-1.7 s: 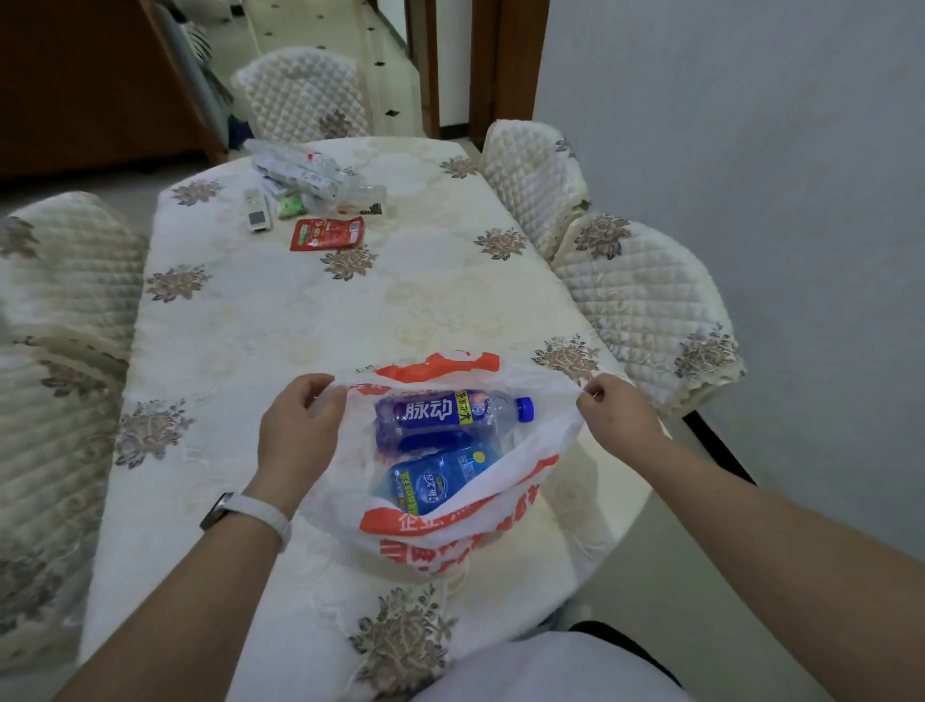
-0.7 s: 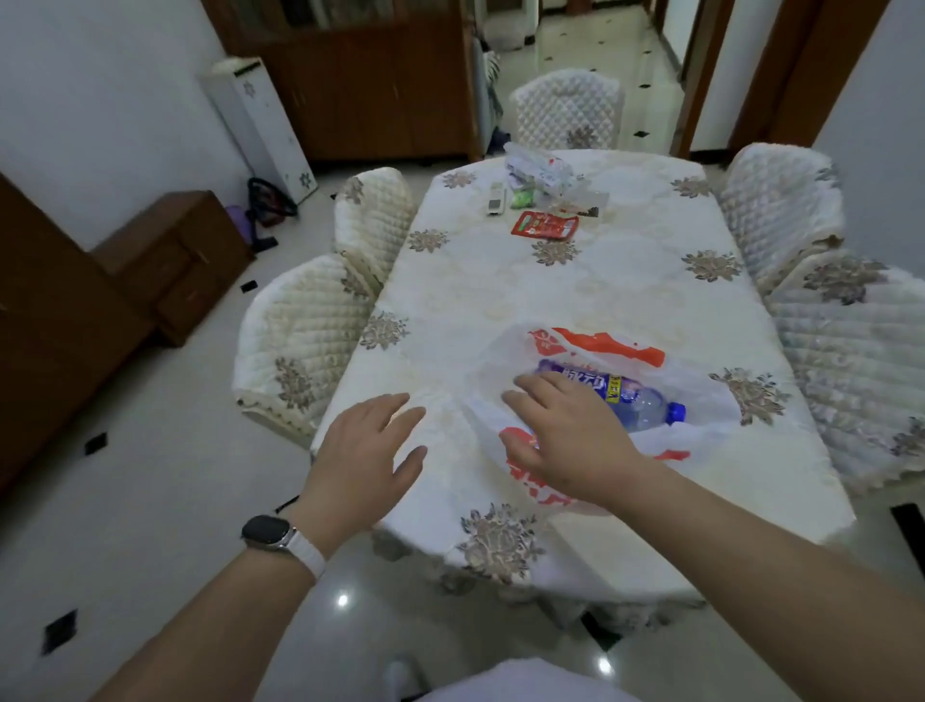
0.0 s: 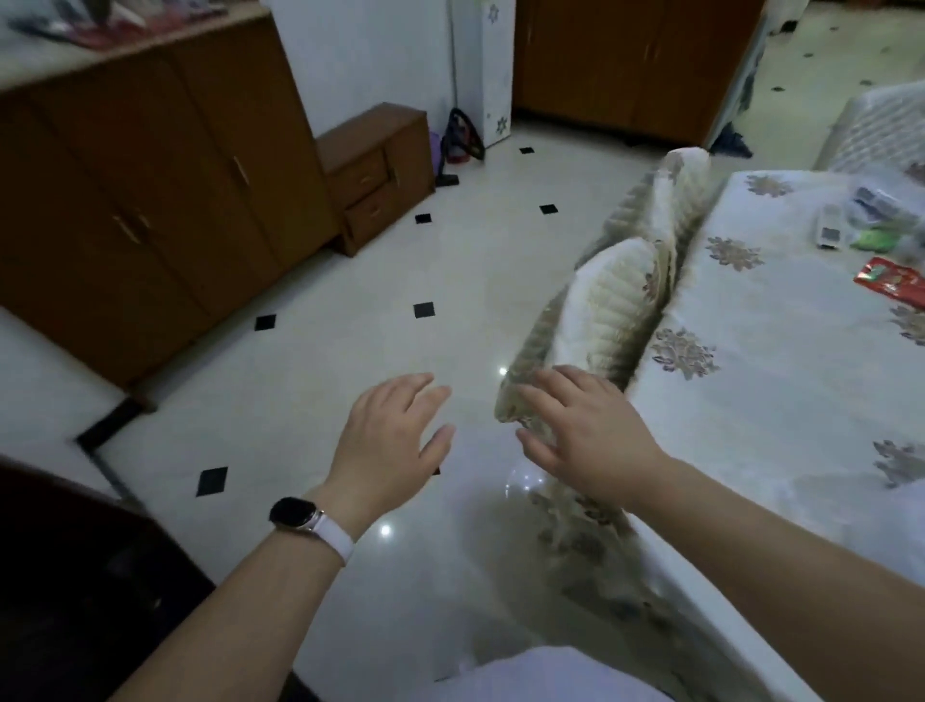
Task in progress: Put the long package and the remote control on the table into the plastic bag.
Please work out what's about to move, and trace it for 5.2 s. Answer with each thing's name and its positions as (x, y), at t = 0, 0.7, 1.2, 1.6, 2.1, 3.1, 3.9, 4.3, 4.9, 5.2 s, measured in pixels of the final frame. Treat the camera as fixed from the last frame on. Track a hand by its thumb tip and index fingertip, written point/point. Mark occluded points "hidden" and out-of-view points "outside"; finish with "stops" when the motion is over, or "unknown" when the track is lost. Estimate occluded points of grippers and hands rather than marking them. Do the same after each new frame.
left hand: (443, 426)/(437, 397) (284, 314)/(279, 303) (326, 196)/(323, 190) (384, 152)/(385, 147) (451, 102)/(458, 100) (622, 54)/(631, 51) (734, 42)/(747, 45) (808, 71)/(825, 72) (892, 114)/(913, 121) (916, 137)/outside
right hand: (524, 431)/(529, 394) (343, 304)/(346, 287) (371, 195)/(375, 187) (424, 160)/(434, 157) (481, 111)/(495, 112) (650, 64)/(664, 68) (746, 57)/(762, 64) (814, 84)/(825, 98) (861, 124)/(863, 145) (858, 143)/(854, 160)

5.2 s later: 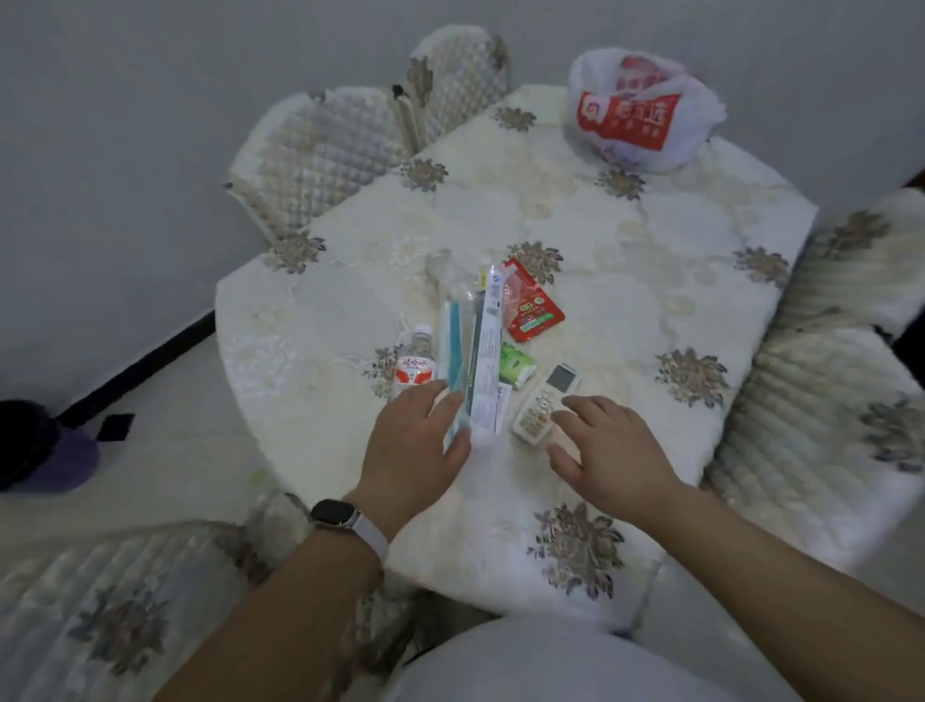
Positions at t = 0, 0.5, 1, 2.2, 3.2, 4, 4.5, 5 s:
long white roll package: (488, 350) (491, 346) (491, 341) (515, 367) (896, 533) outside outside outside
white remote control: (546, 402) (546, 402) (543, 389) (604, 455) outside outside outside outside
left hand: (460, 426)/(453, 397) (492, 390)/(481, 361) (509, 376)/(481, 344) (510, 414)/(506, 367) (920, 602)/(916, 516) outside outside outside
right hand: (557, 449)/(561, 428) (562, 432)/(581, 418) (525, 399)/(563, 382) (577, 462)/(605, 453) outside outside outside outside

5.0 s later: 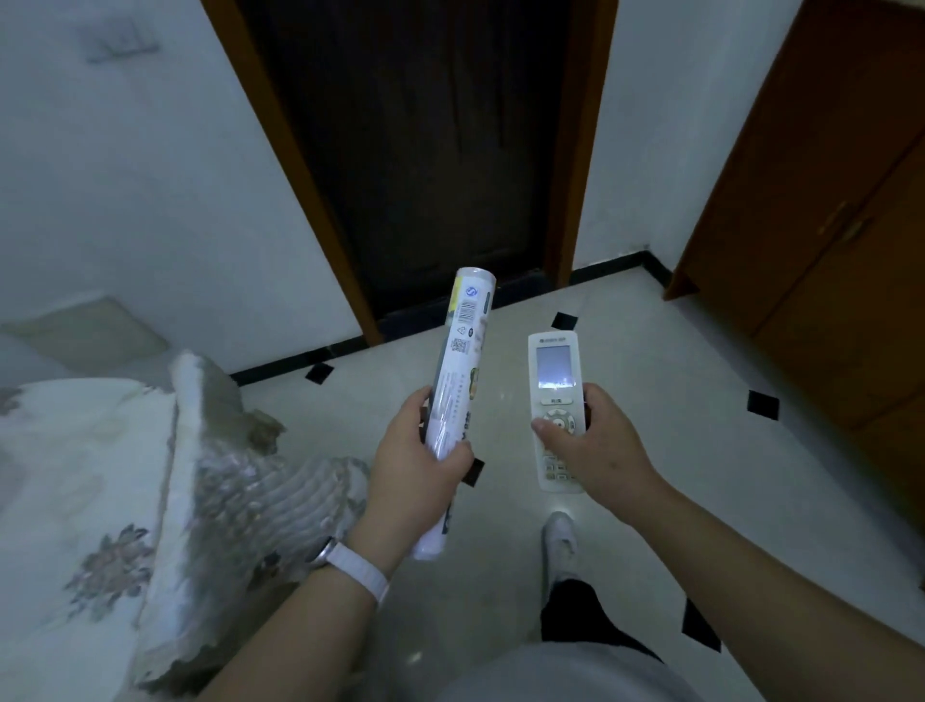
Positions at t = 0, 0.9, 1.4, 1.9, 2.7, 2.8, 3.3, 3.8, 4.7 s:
long white roll package: (454, 405) (362, 210) (232, 158) (143, 145) outside outside outside outside outside
white remote control: (558, 410) (425, 211) (310, 157) (216, 158) (22, 204) outside outside outside outside
left hand: (465, 441)/(442, 388) (377, 238)/(350, 210) (253, 178)/(222, 161) (166, 169)/(132, 159) outside outside outside outside outside
right hand: (537, 418)/(553, 404) (411, 205)/(414, 192) (291, 153)/(293, 138) (201, 151)/(201, 141) (7, 198)/outside outside outside outside outside

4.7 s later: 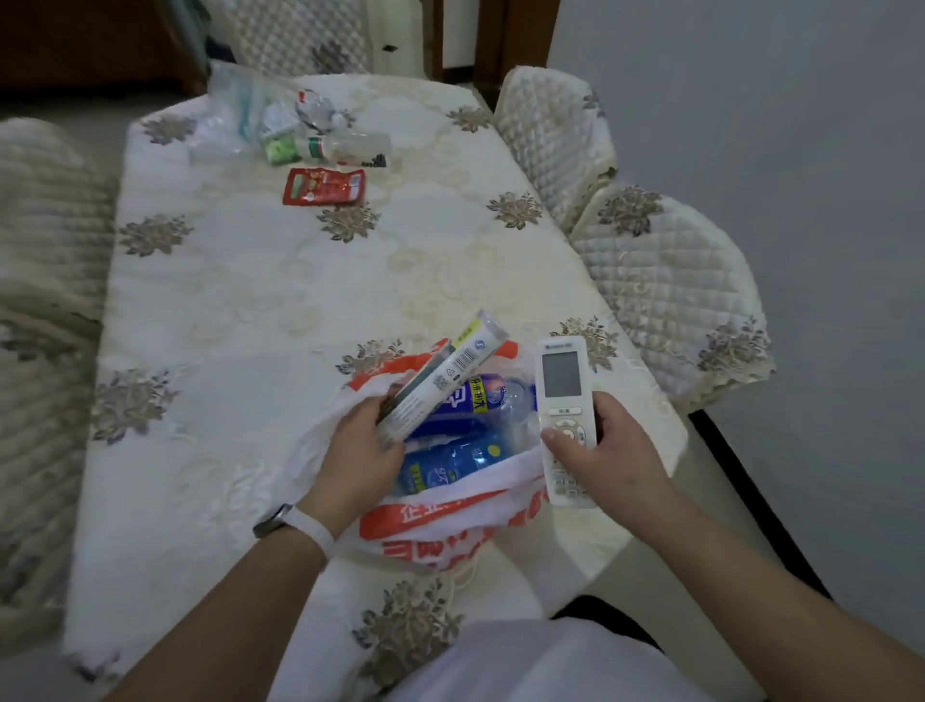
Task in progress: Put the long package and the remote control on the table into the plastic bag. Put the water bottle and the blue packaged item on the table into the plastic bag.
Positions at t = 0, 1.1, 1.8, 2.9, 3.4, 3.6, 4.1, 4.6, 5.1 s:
white plastic bag with red print: (438, 478) (433, 480) (409, 479) (436, 454) stops
long white roll package: (426, 394) (372, 471) (372, 471) (372, 471) (372, 471) (372, 471) hidden hidden hidden
white remote control: (567, 420) (352, 404) (345, 430) (361, 419) (361, 419) (361, 419) hidden hidden hidden
left hand: (406, 437)/(407, 396) (274, 424)/(285, 431) (276, 423)/(283, 430) (347, 647)/(310, 595) outside outside outside outside outside
right hand: (549, 431)/(561, 413) (382, 412)/(359, 388) (362, 413)/(346, 396) (432, 572)/(411, 518) outside/(124, 698) outside outside outside outside

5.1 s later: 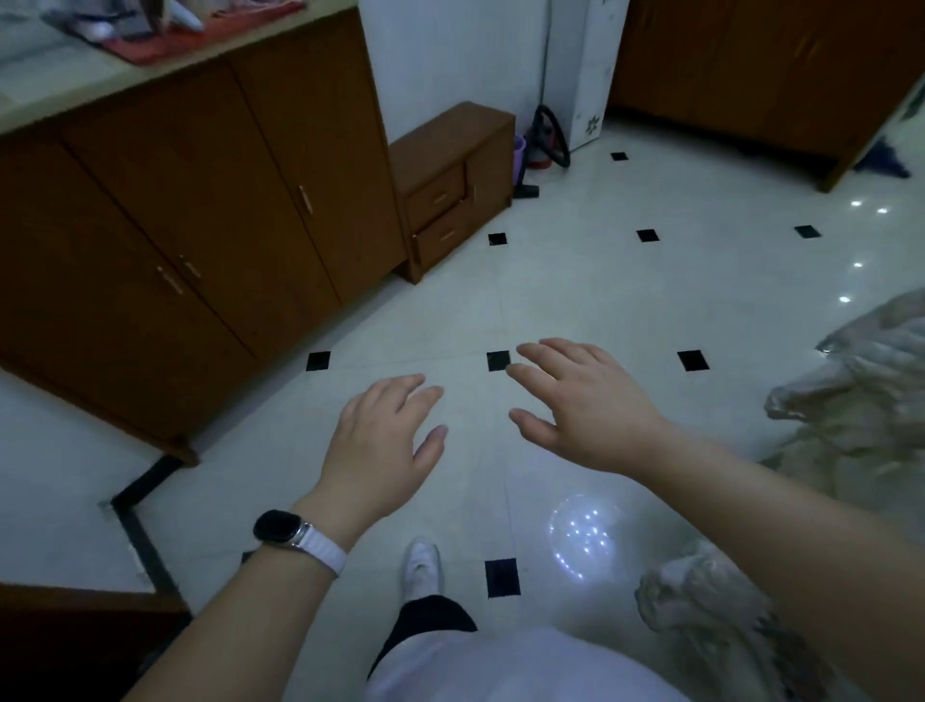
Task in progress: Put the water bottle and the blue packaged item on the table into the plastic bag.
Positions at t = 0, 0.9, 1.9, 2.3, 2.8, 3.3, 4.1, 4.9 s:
left hand: (436, 428)/(430, 398) (580, 197)/(588, 187) (817, 92)/(830, 91) (892, 74)/(911, 78) outside outside outside outside
right hand: (521, 411)/(524, 375) (638, 222)/(658, 216) (867, 102)/(892, 108) outside outside outside outside outside

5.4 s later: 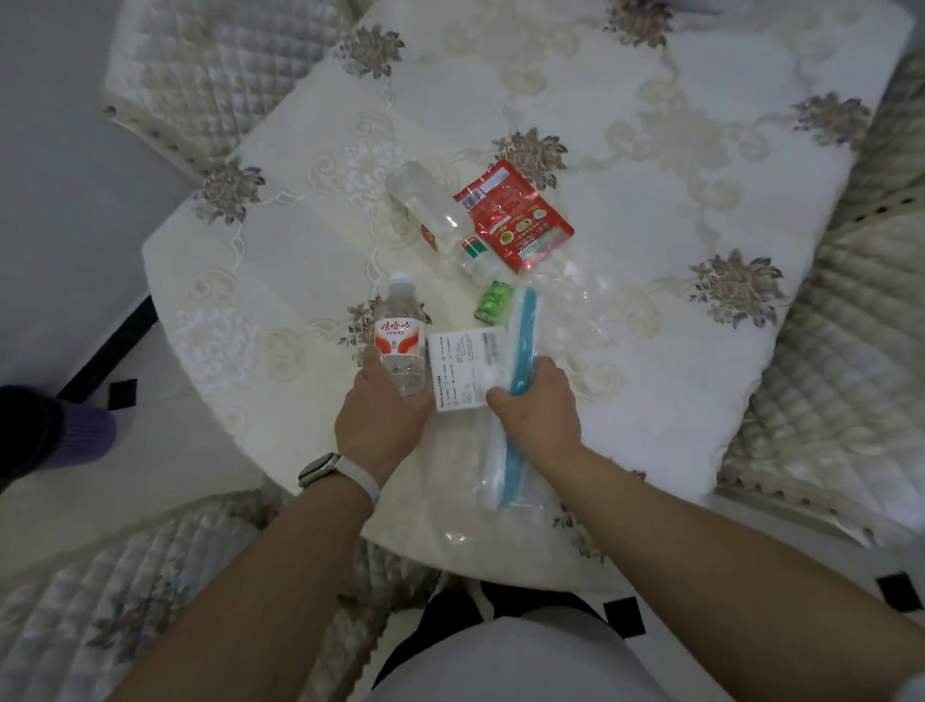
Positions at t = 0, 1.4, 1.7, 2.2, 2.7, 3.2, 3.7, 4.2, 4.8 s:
clear water bottle with red and white label: (400, 347) outside outside outside outside outside outside outside outside
blue and white item in clear plastic wrap: (515, 394) outside outside outside outside outside outside outside outside
left hand: (433, 380)/(374, 350) outside outside outside outside outside outside outside outside
right hand: (488, 390)/(517, 377) outside outside outside outside outside outside outside outside

